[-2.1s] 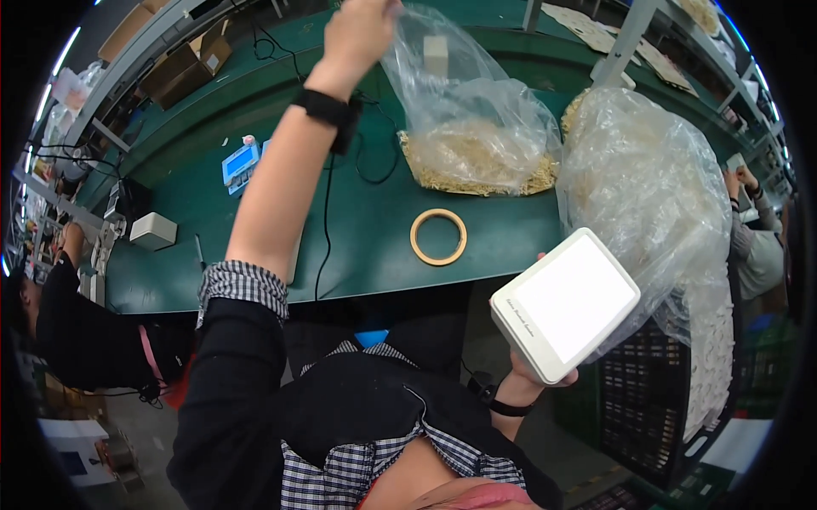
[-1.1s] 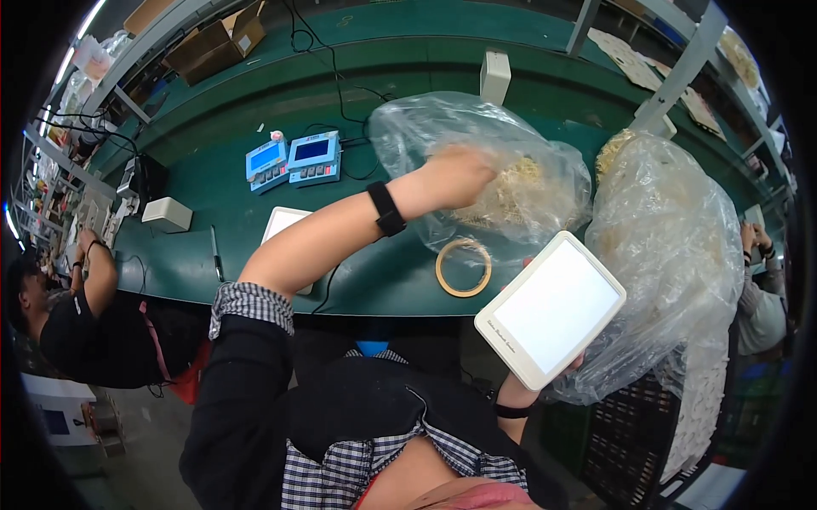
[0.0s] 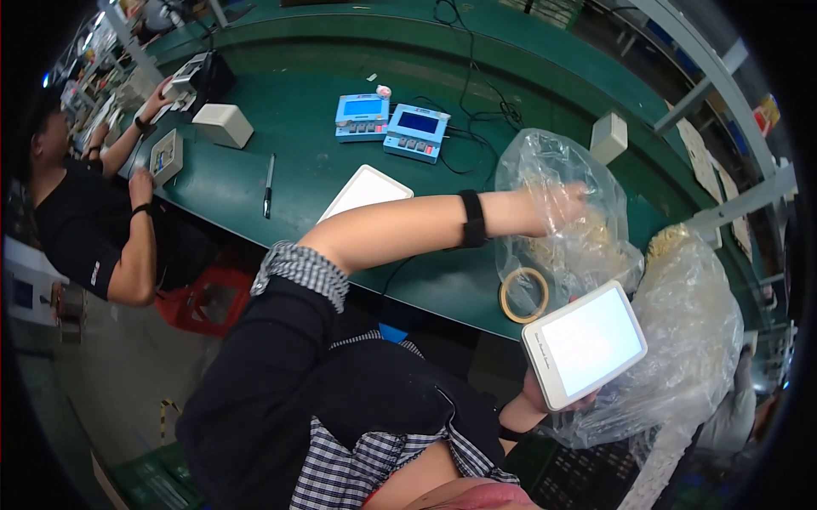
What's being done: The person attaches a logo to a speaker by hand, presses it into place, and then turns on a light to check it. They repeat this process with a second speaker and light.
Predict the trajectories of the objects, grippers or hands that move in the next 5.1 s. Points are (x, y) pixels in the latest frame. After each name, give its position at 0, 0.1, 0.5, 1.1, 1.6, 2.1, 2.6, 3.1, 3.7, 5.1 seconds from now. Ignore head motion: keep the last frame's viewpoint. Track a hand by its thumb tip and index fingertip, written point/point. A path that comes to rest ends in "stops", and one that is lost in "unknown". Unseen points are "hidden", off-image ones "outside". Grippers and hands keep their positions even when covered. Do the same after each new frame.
clear plastic bag of gold logos: (568, 217) (569, 223) (577, 250) stops
cream speaker with light panel: (583, 344) (584, 345) (640, 320) (663, 73) (596, 110) (593, 117) (602, 140) stops
cream speaker with light panel: (223, 125) (223, 125) (223, 125) (223, 125) (234, 126) (228, 132) (246, 107) (375, 225) (430, 280) (429, 260)
gold script logo: hidden hidden (392, 159) hidden hidden hidden hidden hidden hidden (436, 273)
left hand: (573, 221)/(577, 216) (554, 217)/(560, 213) (375, 178)/(387, 174) (212, 116)/(192, 103) (214, 146)/(228, 105) (212, 149)/(227, 112) (233, 137)/(217, 107) (313, 218)/(355, 181) (447, 303)/(477, 270) (392, 271)/(395, 261)
right hand: (554, 334)/(599, 320) (564, 340)/(606, 321) (671, 347)/(662, 264) (662, 50)/(656, 43) (597, 98)/(594, 101) (598, 107)/(605, 113) (620, 104)/(626, 92) (402, 315)/(456, 227) (436, 321)/(486, 246) (441, 285)/(442, 270)

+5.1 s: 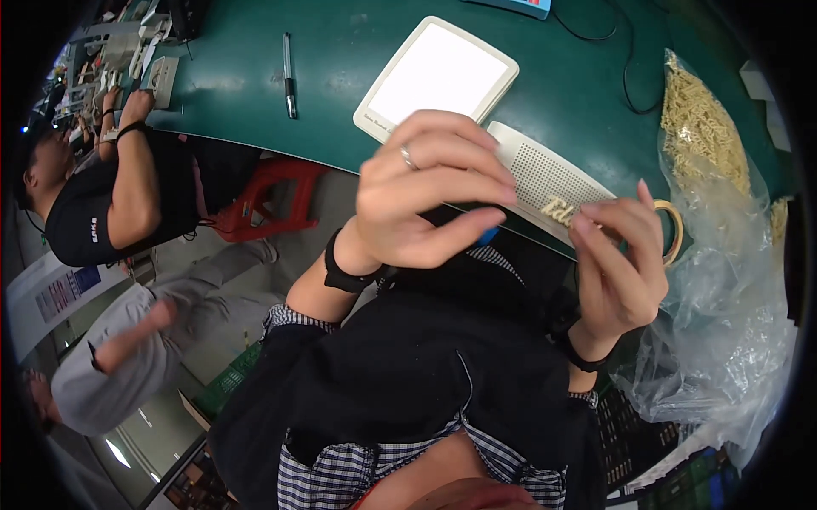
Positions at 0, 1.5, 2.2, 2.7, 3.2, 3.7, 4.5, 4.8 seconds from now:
gold script logo: (562, 213) (557, 197) stops
left hand: (493, 207)/(501, 197) (491, 207)/(504, 146) (533, 179)/(543, 147) (541, 179)/(523, 163) (529, 174)/(525, 158) (519, 160)/(531, 155) (539, 170)/(536, 156) (539, 171)/(536, 157)
right hand: (567, 230)/(575, 215) (565, 217)/(568, 199) (569, 228)/(560, 198) (564, 211)/(572, 188) (561, 214)/(571, 201) (563, 219)/(572, 195) (566, 212)/(574, 188) (567, 213)/(574, 189)

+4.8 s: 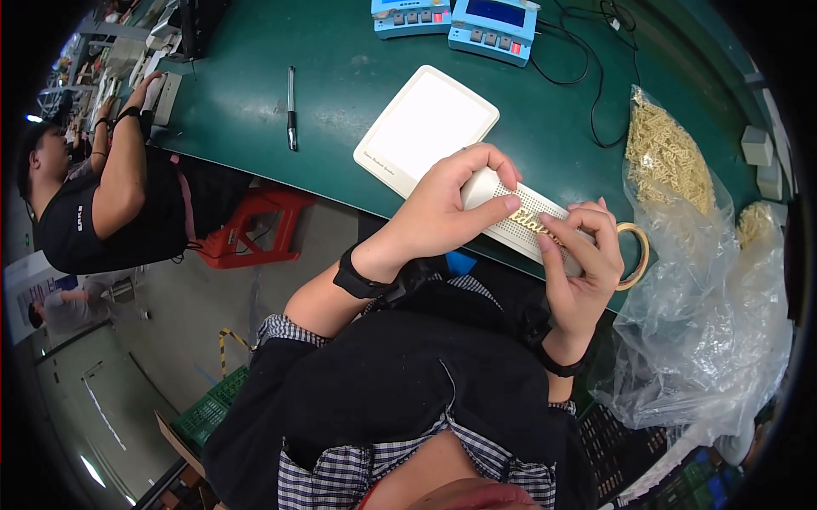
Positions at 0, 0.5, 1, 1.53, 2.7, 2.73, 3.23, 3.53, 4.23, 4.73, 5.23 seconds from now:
cream speaker with light panel: (523, 218) (525, 221) (524, 223) (526, 223) (548, 249) (549, 251) (549, 260) (560, 206) (560, 225) stops
gold script logo: (534, 224) (533, 225) (535, 231) (539, 229) (674, 310) (674, 314) (672, 320) (647, 257) (641, 194) (557, 232) (587, 235)
left hand: (514, 203)/(511, 191) (513, 206)/(512, 195) (515, 216)/(503, 202) (514, 214)/(500, 196) (522, 263)/(533, 192) (525, 265)/(534, 192) (511, 290)/(523, 187) (537, 256)/(521, 168) (522, 237)/(555, 164) (527, 241)/(541, 184) (529, 243)/(541, 186)
right hand: (538, 238)/(544, 216) (537, 238)/(543, 218) (535, 241)/(540, 222) (538, 239)/(545, 219) (666, 323)/(667, 283) (667, 329)/(670, 288) (665, 340)/(670, 296) (647, 275)/(640, 248) (654, 205)/(652, 193) (563, 243)/(571, 234) (587, 244)/(595, 234)

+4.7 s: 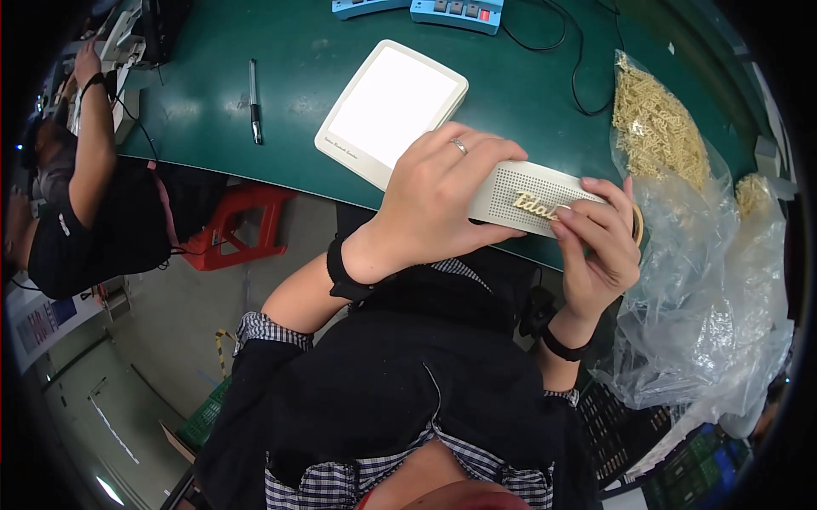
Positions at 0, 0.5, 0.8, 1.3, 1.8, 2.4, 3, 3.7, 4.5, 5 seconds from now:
cream speaker with light panel: (536, 200) (541, 202) (542, 203) (539, 201) (536, 197) (542, 198) (536, 191) (529, 203) (507, 199) (627, 215)
gold script logo: (541, 208) (575, 210) (583, 215) (542, 206) (541, 207) (549, 208) (541, 199) (497, 263) (571, 225) (609, 204)
left hand: (510, 219)/(519, 157) (511, 221)/(520, 158) (511, 223)/(519, 158) (509, 219)/(519, 158) (523, 194)/(521, 164) (537, 201)/(526, 159) (530, 187)/(521, 158) (459, 217)/(482, 195) (397, 158)/(354, 72) (494, 218)/(488, 119)
right hand: (549, 220)/(557, 210) (575, 220)/(584, 209) (588, 225)/(598, 209) (552, 218)/(558, 205) (554, 221)/(560, 203) (557, 195)/(575, 169) (560, 197)/(575, 167) (572, 331)/(617, 241) (582, 194)/(525, 168) (653, 212)/(617, 147)

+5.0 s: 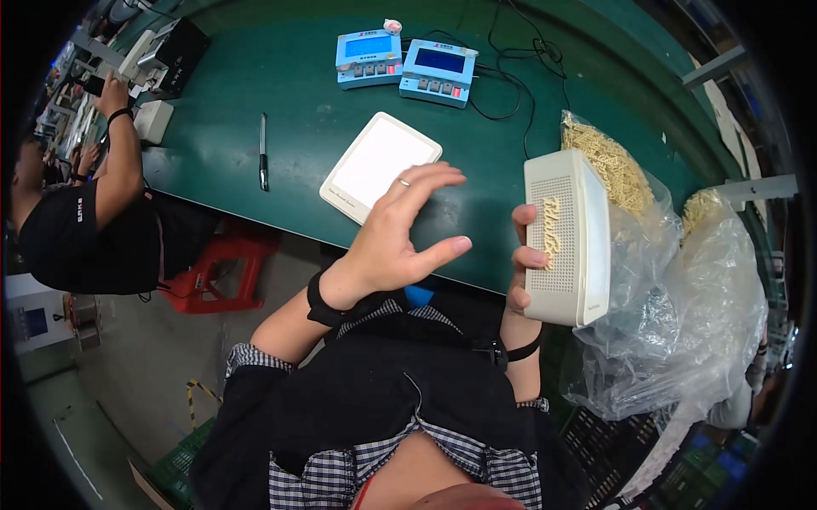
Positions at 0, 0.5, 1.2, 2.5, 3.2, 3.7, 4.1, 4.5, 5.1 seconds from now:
cream speaker with light panel: (567, 237) (534, 265) (520, 238) (542, 213) (482, 191) stops
cream speaker with light panel: (380, 167) (380, 167) (380, 167) (380, 167) (413, 183) (471, 190) stops
gold script logo: (551, 231) (498, 267) (487, 241) (496, 207) hidden hidden hidden hidden hidden
left hand: (462, 249)/(457, 175) (485, 295)/(526, 233) (478, 266)/(509, 203) (437, 234)/(418, 140) (370, 225)/(403, 143) (439, 260)/(433, 143) unknown
right hand: (590, 233)/(552, 186) (555, 264)/(494, 231) (544, 238)/(476, 217) (565, 205)/(517, 178) (495, 202)/(532, 156) (458, 250)/(467, 169) (470, 248)/(468, 174) (472, 253)/(466, 177) (454, 271)/(454, 185)

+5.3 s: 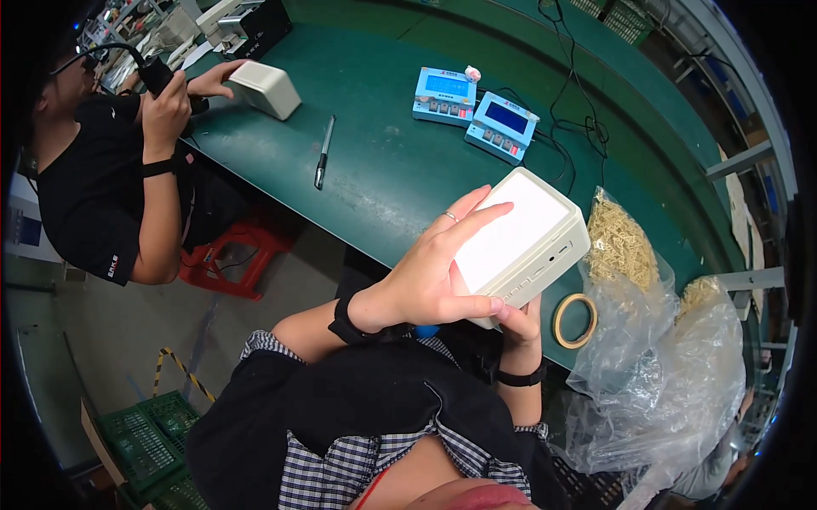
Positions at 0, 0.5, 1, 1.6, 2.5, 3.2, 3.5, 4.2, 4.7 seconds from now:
clear plastic bag of gold logos: (625, 283) (625, 283) (625, 283) (625, 283) (625, 283) (623, 286) (623, 273) (630, 301) (636, 308)
cream speaker with light panel: (518, 245) (523, 252) (526, 256) (570, 295) (595, 471) (582, 476) (580, 468) (595, 445) (626, 418)
cream speaker with light panel: (266, 89) (266, 89) (266, 89) (276, 87) (475, 222) (428, 201) stops
right hand: (494, 308)/(503, 235) (491, 317)/(506, 245) (537, 307)/(531, 248) (578, 358)/(580, 294) (632, 486)/(652, 444) (608, 479)/(629, 450) (606, 467)/(625, 438) (619, 454)/(640, 412) (645, 440)/(663, 380)

